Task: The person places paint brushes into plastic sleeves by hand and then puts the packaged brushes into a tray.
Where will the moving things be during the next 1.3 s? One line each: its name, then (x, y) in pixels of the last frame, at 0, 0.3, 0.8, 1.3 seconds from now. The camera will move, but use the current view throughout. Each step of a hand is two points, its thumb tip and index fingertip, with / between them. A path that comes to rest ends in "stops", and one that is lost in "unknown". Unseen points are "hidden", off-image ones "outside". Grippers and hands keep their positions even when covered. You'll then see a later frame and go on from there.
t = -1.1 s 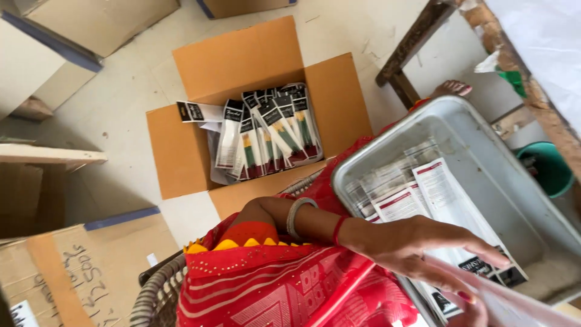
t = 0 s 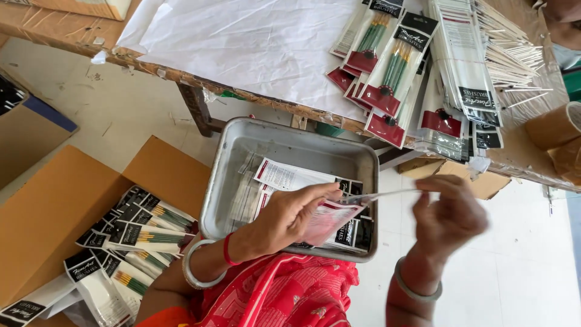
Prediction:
left hand: (318, 206)/(335, 185) (320, 197)/(330, 171) (319, 205)/(327, 201) (315, 199)/(316, 194)
right hand: (421, 186)/(418, 182) (396, 203)/(394, 187) (371, 208)/(369, 211) (371, 204)/(378, 192)

